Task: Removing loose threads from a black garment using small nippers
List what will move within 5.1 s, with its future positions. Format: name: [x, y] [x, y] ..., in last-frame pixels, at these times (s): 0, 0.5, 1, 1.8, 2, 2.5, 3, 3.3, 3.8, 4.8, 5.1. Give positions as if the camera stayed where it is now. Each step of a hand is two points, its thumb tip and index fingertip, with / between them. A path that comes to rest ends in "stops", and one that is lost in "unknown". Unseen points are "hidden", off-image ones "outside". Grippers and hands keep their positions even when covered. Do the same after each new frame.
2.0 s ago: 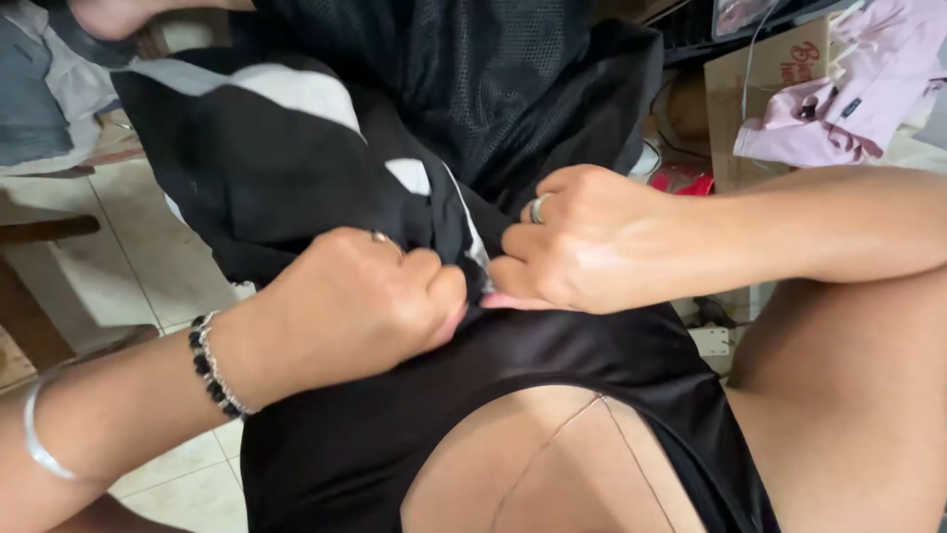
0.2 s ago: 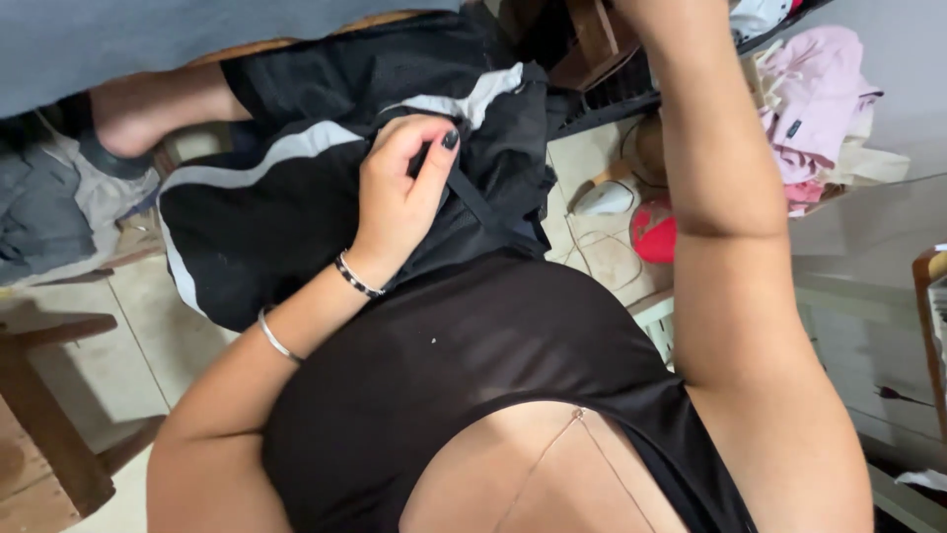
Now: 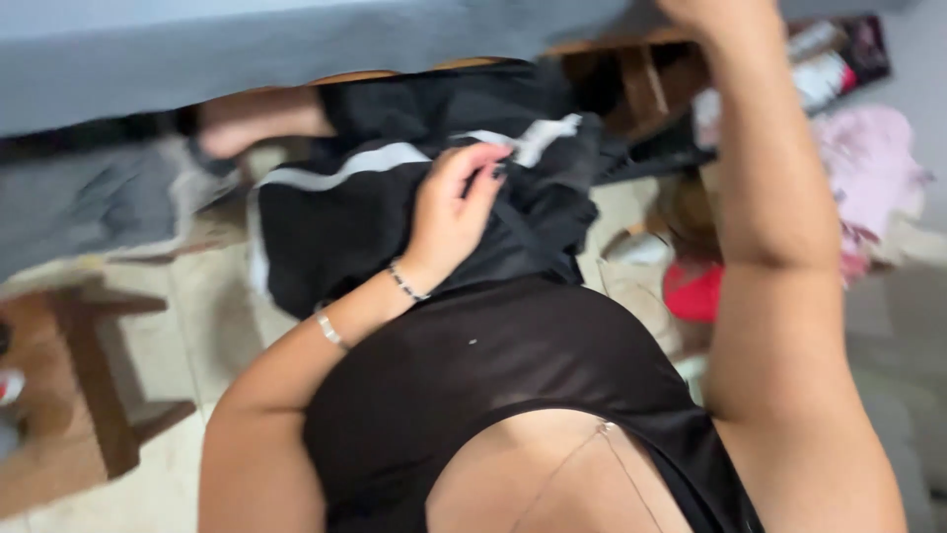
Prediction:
small blue-handled thread nippers: hidden hidden hidden [557, 227] [557, 226] [560, 234] [569, 224] [606, 202] [565, 215] [573, 209] [605, 194]
left hand: [496, 168]/[505, 155] [505, 196]/[498, 186] [519, 192]/[514, 191] [524, 222]/[522, 212] [521, 223]/[522, 211] [520, 228]/[521, 222] [514, 228]/[516, 218] [506, 230]/[511, 223] [516, 225]/[516, 221] [532, 232]/[532, 221] [523, 220]/[532, 222]

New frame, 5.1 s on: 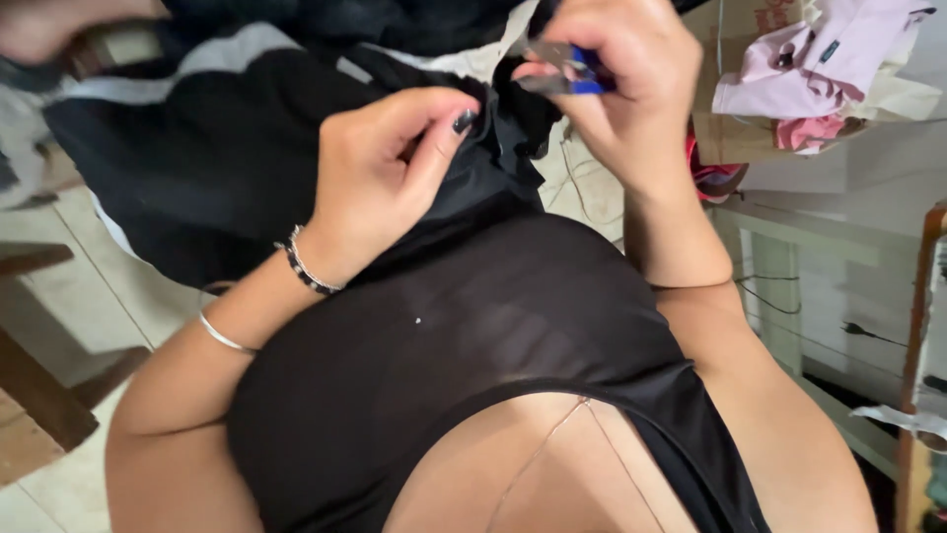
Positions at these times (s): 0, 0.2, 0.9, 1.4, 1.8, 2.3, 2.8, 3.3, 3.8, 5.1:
black garment with white stripes: [278, 148] [272, 145] [283, 155] [281, 159] [246, 151] [253, 123] [257, 133] [263, 135] [273, 141] [286, 153]
small blue-handled thread nippers: [571, 70] [588, 119] [557, 116] [563, 101] [522, 104] [493, 114] [501, 108] [508, 117] [516, 122] [513, 148]
left hand: [458, 119]/[471, 120] [484, 137]/[463, 122] [481, 145]/[471, 133] [477, 143]/[471, 139] [445, 128]/[445, 113] [431, 146]/[430, 137] [446, 138]/[442, 116] [445, 149]/[445, 126] [458, 153]/[457, 126] [467, 147]/[464, 144]
right hand: [518, 64]/[537, 58] [549, 120]/[557, 115] [542, 127]/[516, 91] [517, 96]/[522, 102] [477, 102]/[466, 71] [466, 103]/[460, 90] [475, 101]/[469, 84] [478, 103]/[473, 89] [489, 112]/[482, 98] [520, 158]/[523, 168]

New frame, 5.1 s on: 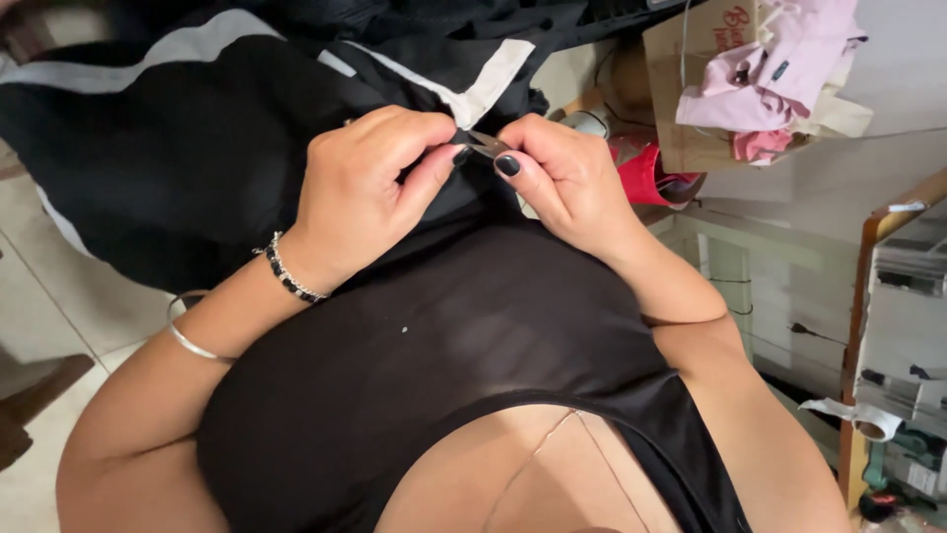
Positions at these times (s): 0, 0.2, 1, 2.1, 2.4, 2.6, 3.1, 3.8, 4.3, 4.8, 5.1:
small blue-handled thread nippers: [497, 148] [492, 152] [483, 155] [494, 125] [506, 114] [506, 119] [512, 149] [489, 151] [483, 153] stops
right hand: [505, 158]/[506, 169] [504, 156]/[507, 169] [491, 163]/[500, 182] [480, 108]/[473, 106] [478, 108]/[473, 110] [477, 115]/[473, 110] [522, 152]/[509, 145] [496, 158]/[500, 160] [490, 157]/[500, 177] stops

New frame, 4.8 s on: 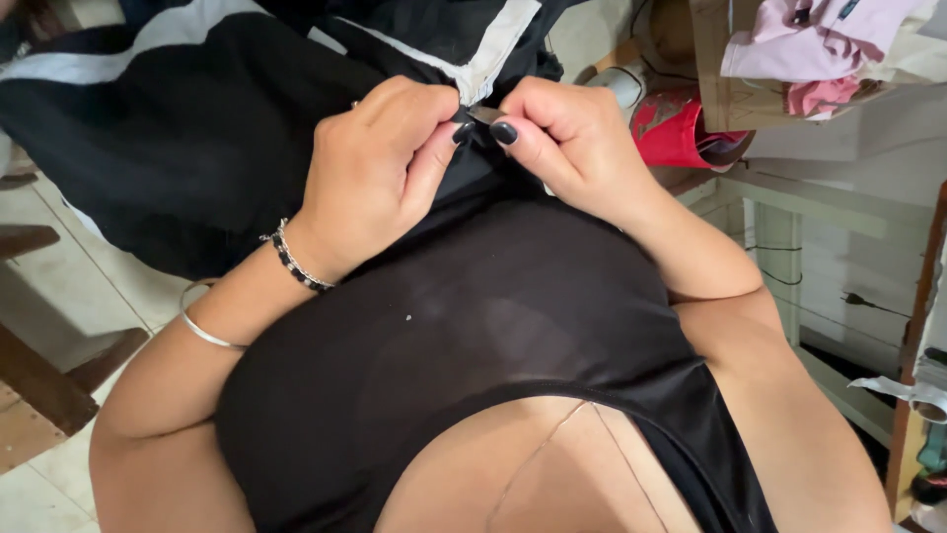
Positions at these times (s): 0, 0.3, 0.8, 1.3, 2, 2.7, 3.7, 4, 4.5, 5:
black garment with white stripes: [259, 126] [264, 129] [264, 122] [263, 123] [265, 126] [270, 125] [278, 110] [272, 117] [260, 129] [266, 129]
small blue-handled thread nippers: [491, 116] [492, 119] [521, 98] [535, 63] [533, 102] [557, 52] outside outside [514, 83] [505, 84]
left hand: [445, 121]/[453, 117] [450, 124]/[454, 117] [447, 114]/[443, 114] [449, 130]/[450, 137] [476, 136]/[449, 93] [440, 109]/[445, 115] [481, 41]/[440, 81] [474, 55]/[430, 91] [480, 73]/[446, 99] [484, 77]/[455, 90]
right hand: [504, 122]/[514, 141] [503, 119]/[513, 149] [472, 102]/[468, 73] [487, 55]/[489, 65] [505, 94]/[496, 73] [505, 58]/[505, 55] outside [578, 73]/[544, 103] [535, 79]/[517, 135] [520, 83]/[523, 134]

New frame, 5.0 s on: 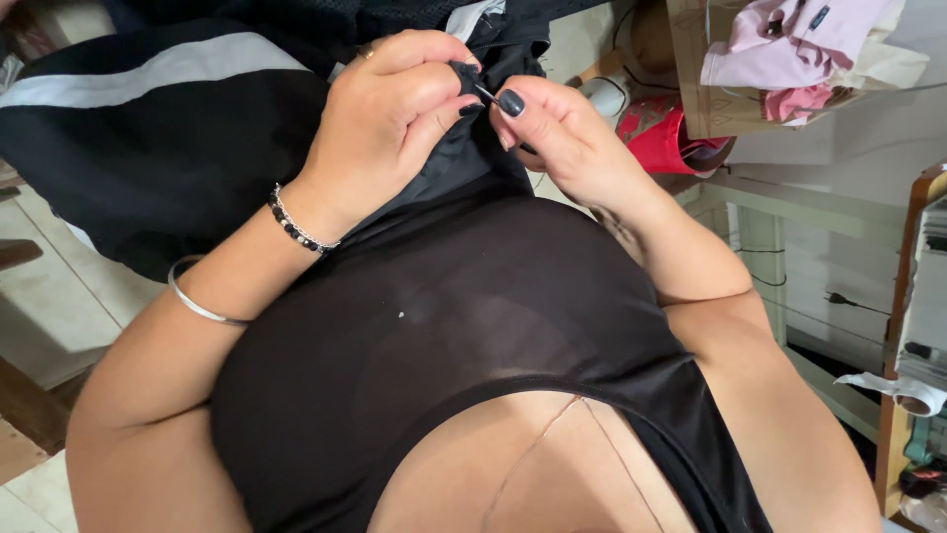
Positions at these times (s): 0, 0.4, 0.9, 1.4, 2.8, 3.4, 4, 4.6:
black garment with white stripes: [259, 145] [263, 146] [261, 150] [259, 140] [238, 132] [223, 120] [218, 130] [214, 124]
small blue-handled thread nippers: [493, 98] [491, 100] [512, 99] [536, 98] [519, 97] [519, 112] [520, 92] [533, 58]
left hand: [472, 91]/[444, 104] [469, 96]/[439, 125] [462, 99]/[433, 123] [461, 107]/[439, 118] [431, 107]/[422, 111] [428, 109]/[432, 65] [439, 110]/[445, 86] [435, 105]/[436, 71]
right hand: [506, 96]/[511, 145] [506, 100]/[516, 146] [552, 113]/[514, 142] [483, 114]/[486, 88] [481, 94]/[468, 76] [474, 108]/[467, 96] [471, 82]/[471, 32] [491, 39]/[492, 40]

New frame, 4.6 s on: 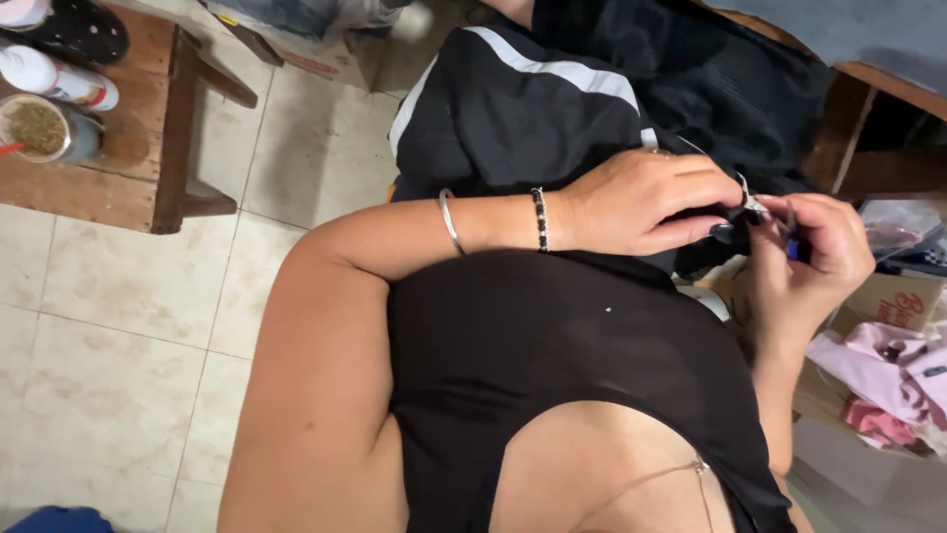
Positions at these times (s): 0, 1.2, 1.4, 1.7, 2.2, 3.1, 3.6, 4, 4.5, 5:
black garment with white stripes: [550, 130] [559, 140] [558, 141] [557, 139] [568, 145] [586, 154] [590, 156] [598, 154] [607, 164] [604, 166]
small blue-handled thread nippers: [789, 237] [737, 241] [740, 235] [746, 235] [773, 238] [744, 242] [737, 244] [736, 249] [758, 254] [774, 246]
left hand: [714, 217]/[735, 200] [713, 227]/[705, 210] [711, 217]/[702, 205] [705, 216]/[702, 207] [725, 218]/[725, 217] [723, 209]/[717, 214] [726, 217]/[721, 224] [727, 217]/[727, 222] [720, 210]/[726, 214] [705, 219]/[704, 213]
right hand: [765, 208]/[770, 209] [727, 235]/[734, 209] [732, 221]/[736, 211] [732, 215]/[736, 210] [750, 216]/[754, 213] [762, 254]/[721, 255] [751, 255]/[719, 263] [751, 260]/[724, 275] [725, 233]/[735, 230] [752, 227]/[752, 218]

